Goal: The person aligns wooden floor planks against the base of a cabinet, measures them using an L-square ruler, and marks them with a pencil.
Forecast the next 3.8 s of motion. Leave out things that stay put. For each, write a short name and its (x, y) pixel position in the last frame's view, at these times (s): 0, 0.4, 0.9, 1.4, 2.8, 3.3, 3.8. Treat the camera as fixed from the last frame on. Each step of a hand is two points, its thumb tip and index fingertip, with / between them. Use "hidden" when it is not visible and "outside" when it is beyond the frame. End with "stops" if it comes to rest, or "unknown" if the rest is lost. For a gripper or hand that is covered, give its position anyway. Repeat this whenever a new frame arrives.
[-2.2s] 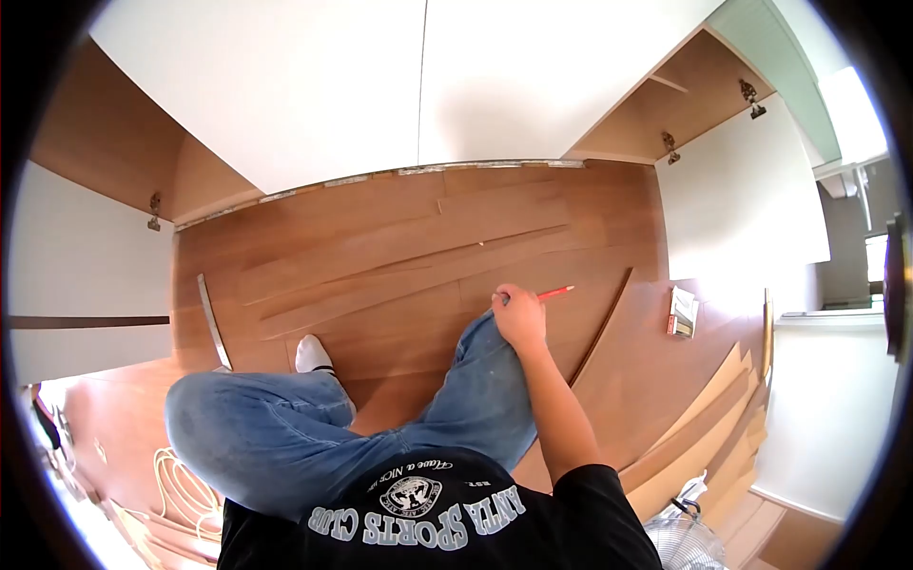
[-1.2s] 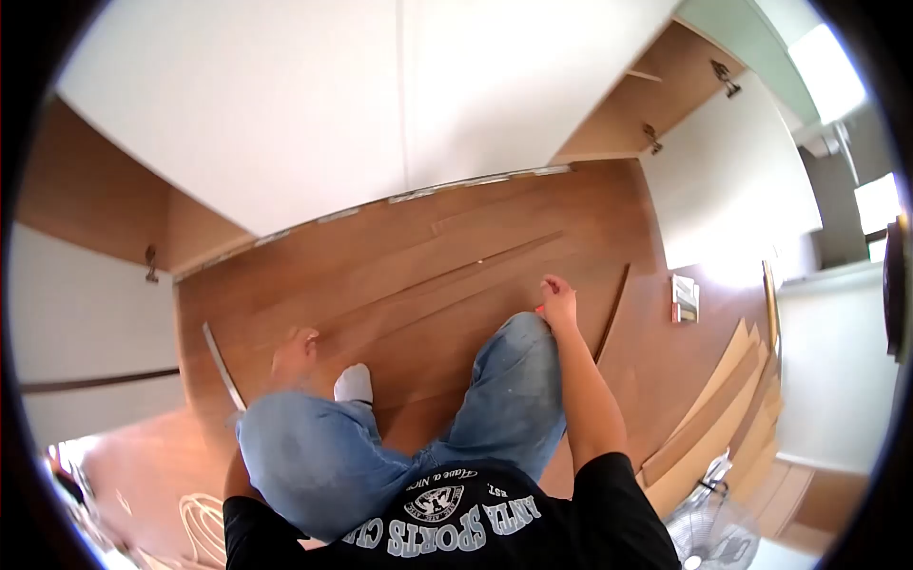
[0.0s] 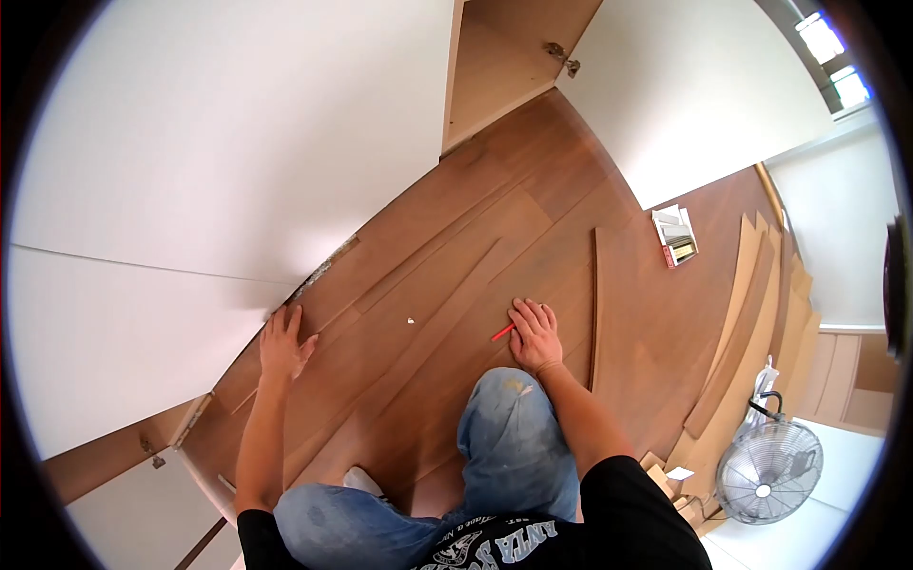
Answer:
red pencil: (504, 332) (504, 332) (518, 315) (549, 155) (503, 177) stops
wide wooden floor plank: (357, 278) (349, 279) (359, 259) (374, 259) (384, 235) (387, 235) (392, 233)
left hand: (316, 338)/(298, 306) (318, 337)/(297, 307) (389, 297)/(395, 266) (405, 260)/(404, 238) stops
right hand: (515, 330)/(512, 310) (515, 330)/(514, 313) (528, 315)/(532, 311) (555, 163)/(559, 159) (519, 179)/(514, 169) stops

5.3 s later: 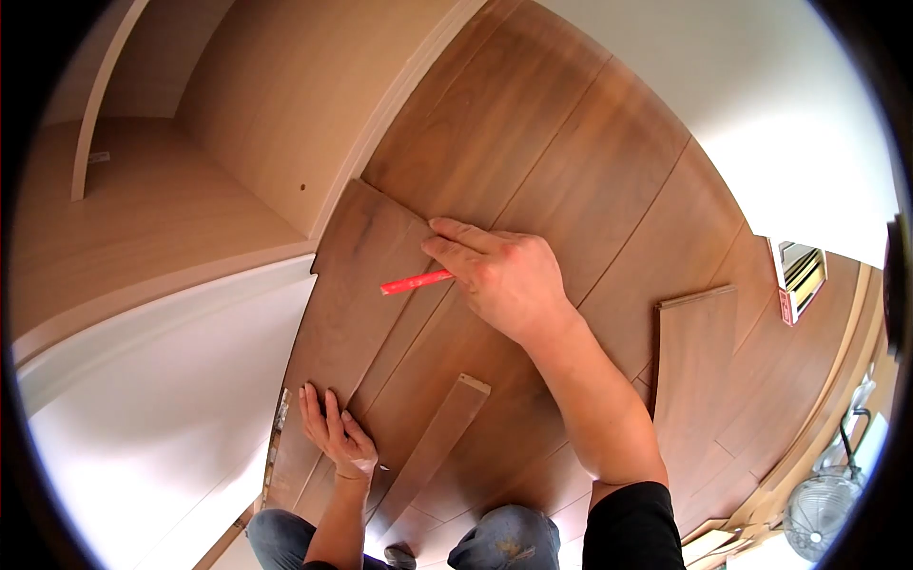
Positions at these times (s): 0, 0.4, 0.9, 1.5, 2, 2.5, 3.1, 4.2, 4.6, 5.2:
red pencil: (417, 282) (417, 281) (422, 279) (453, 263) (526, 189) (470, 398) (390, 525) (347, 538) (344, 553) outside
wide wooden floor plank: (328, 349) (330, 348) (339, 339) (357, 343) (304, 463) stops
narrow wooden floor plank: (415, 472) (415, 472) (415, 472) (415, 472) (415, 472) (415, 472) (389, 467) (335, 471) (332, 487) outside
metal L-square ruler: hidden hidden hidden hidden (332, 551) (332, 551) (332, 551) (332, 551) (335, 552) (366, 566)
left hand: (343, 414)/(327, 388) (343, 414)/(329, 388) (342, 414)/(331, 387) (340, 411)/(328, 386) (324, 456)/(303, 437) outside outside (336, 561)/(335, 553) (355, 565)/(347, 563) outside
right hand: (460, 261)/(439, 243) (461, 260)/(440, 244) (468, 256)/(439, 244) (463, 254)/(436, 236) (502, 193)/(489, 179) (460, 409)/(445, 394) (400, 531)/(369, 514) (348, 542)/(328, 528) (345, 554)/(325, 541) outside

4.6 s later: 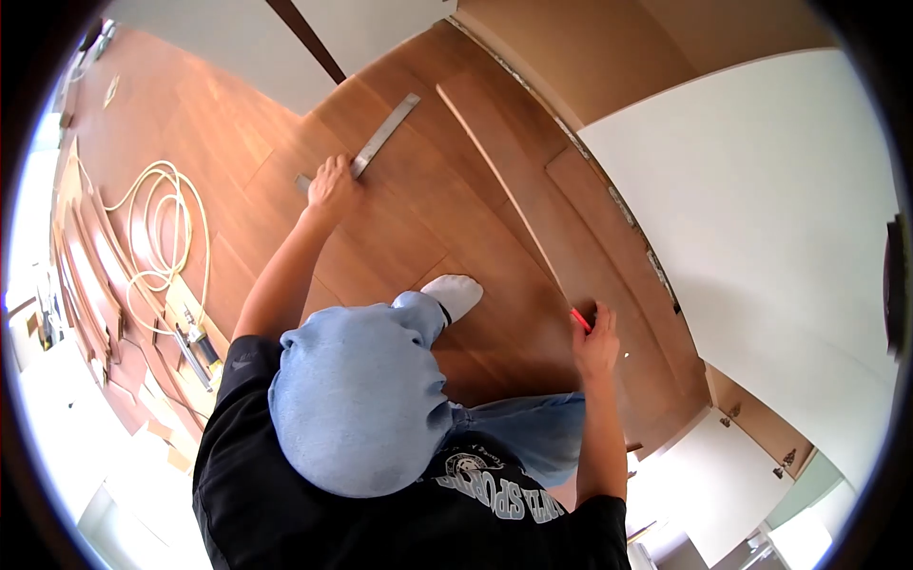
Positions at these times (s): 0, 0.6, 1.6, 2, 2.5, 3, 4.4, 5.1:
red pencil: (581, 321) (720, 420) (627, 383) (630, 323) (643, 265) (635, 245) (674, 317) (676, 312)
narrow wooden floor plank: (553, 235) (675, 367) (517, 283) (571, 224) (585, 178) (579, 169) (563, 158) (564, 164)
metal L-square ruler: (375, 144) (321, 173) stops
left hand: (355, 183)/(347, 160) (450, 221)/(455, 176) (463, 252)/(475, 225) (507, 142)/(525, 118) (517, 101)/(526, 77) (510, 90)/(519, 64) (524, 83)/(519, 95) (529, 88)/(515, 102)
right hand: (575, 317)/(597, 301) (692, 389)/(709, 363) (623, 380)/(648, 361) (624, 318)/(646, 304) (636, 259)/(657, 246) (628, 242)/(647, 230) (663, 299)/(657, 302) (661, 293)/(662, 294)

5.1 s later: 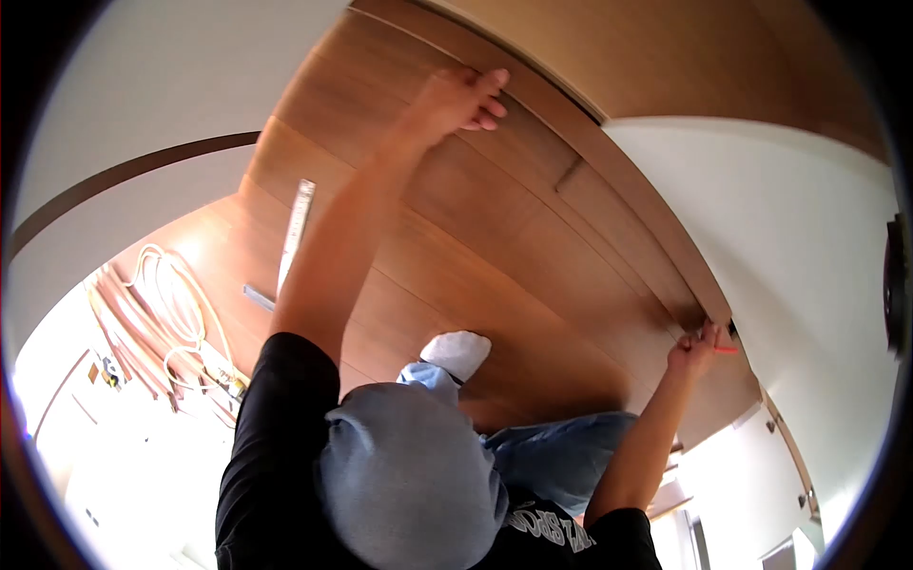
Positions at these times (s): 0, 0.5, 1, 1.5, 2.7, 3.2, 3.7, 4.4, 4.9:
red pencil: (726, 349) (722, 352) (681, 264) (632, 199) (634, 198) (632, 198) (633, 197) (643, 456) (633, 464)
narrow wooden floor plank: (592, 142) (589, 142) (602, 155) (600, 151) (601, 151) (601, 152) (598, 147) (599, 155) (599, 304)
left hand: (506, 74)/(493, 95) (506, 73)/(497, 95) (507, 73)/(494, 94) (510, 71)/(493, 95) (510, 74)/(492, 96) (506, 73)/(488, 94) (502, 73)/(487, 97) (578, 114)/(572, 78) (513, 304)/(536, 272)
right hand: (712, 324)/(715, 321) (710, 330)/(716, 325) (679, 246)/(663, 234) (599, 176)/(606, 174) (601, 174)/(606, 171) (601, 172)/(607, 170) (603, 173)/(607, 169) (654, 425)/(660, 411) (641, 444)/(652, 432)

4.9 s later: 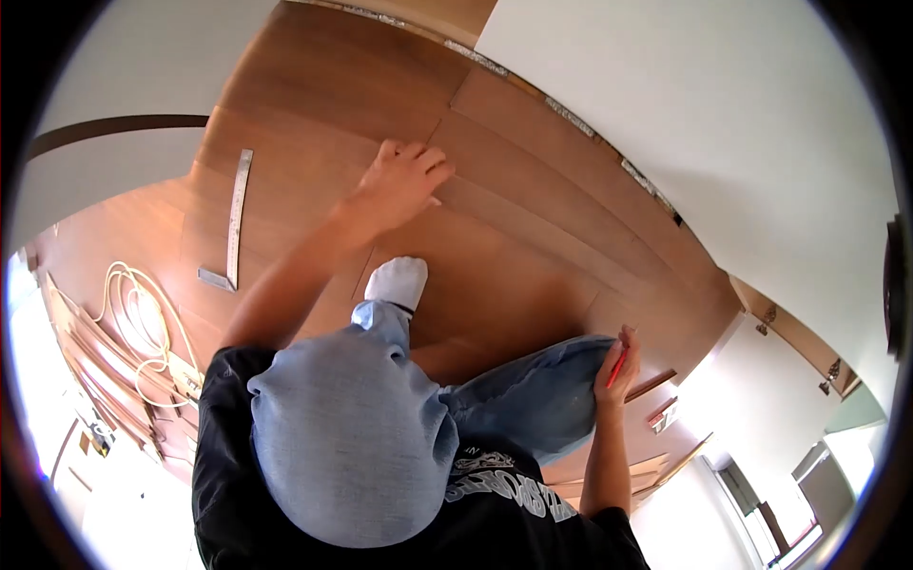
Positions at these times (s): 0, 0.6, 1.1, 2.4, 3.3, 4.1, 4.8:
red pencil: (618, 368) (600, 359) (520, 267) (476, 237) (478, 235) (476, 235) (424, 254)
narrow wooden floor plank: (514, 185) (438, 247) (435, 244) (402, 235) (408, 230) (408, 230) (399, 229)
metal L-square ruler: (235, 225) (235, 225) (240, 219) (422, 183) (423, 184) (421, 186) (419, 177)
left hand: (432, 203)/(445, 168) (280, 233)/(275, 219) (256, 286)/(251, 277) (365, 256)/(381, 239) (378, 258)/(400, 238) stops
right hand: (618, 342)/(626, 327) (594, 342)/(612, 321) (507, 277)/(511, 245) (461, 250)/(459, 218) (460, 250)/(457, 216) (460, 249)/(457, 217) (415, 248)/(416, 230)

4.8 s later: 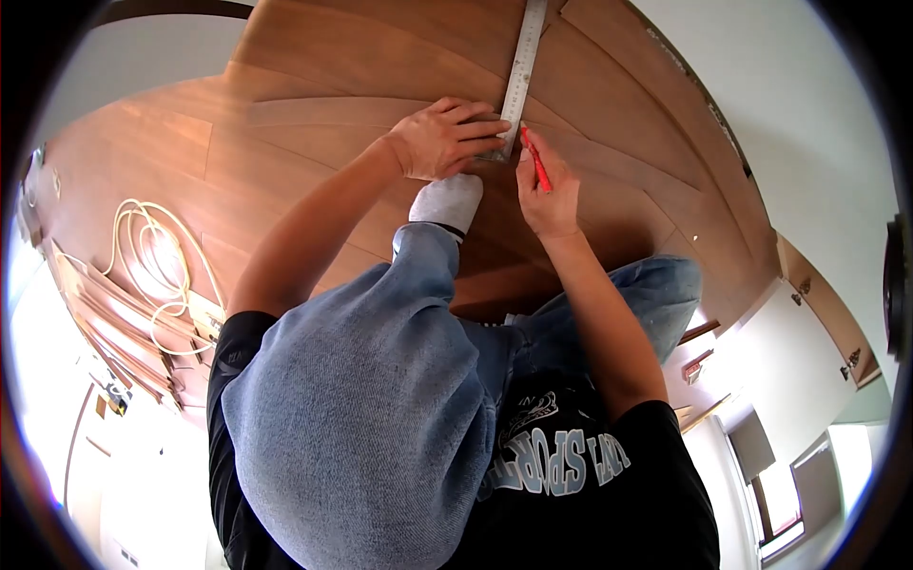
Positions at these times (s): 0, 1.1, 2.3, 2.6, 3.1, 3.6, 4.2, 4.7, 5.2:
red pencil: (536, 160) (611, 200) (693, 256) (698, 277) (803, 418) (802, 353) (729, 250) (749, 289) (648, 234)
narrow wooden floor plank: (506, 128) (532, 140) (626, 212) (590, 210) (507, 137) (630, 192) (461, 155) (508, 162) hidden
metal L-square ruler: (521, 78) (500, 81) (337, 210) (337, 210) (337, 210) (337, 210) (337, 210) (337, 210) hidden
left hand: (467, 159)/(499, 143) (441, 164)/(465, 142) (423, 172)/(447, 125) (386, 176)/(395, 133) (327, 164)/(306, 124) (320, 161)/(296, 122) (368, 178)/(362, 125) (418, 214)/(392, 136) unknown
right hand: (526, 152)/(529, 132) (587, 204)/(601, 177) (676, 282)/(692, 262) (680, 308)/(695, 295) (791, 386)/(828, 398) (789, 337)/(823, 316) (723, 229)/(722, 212) (756, 267)/(758, 246) (572, 231)/(646, 190)

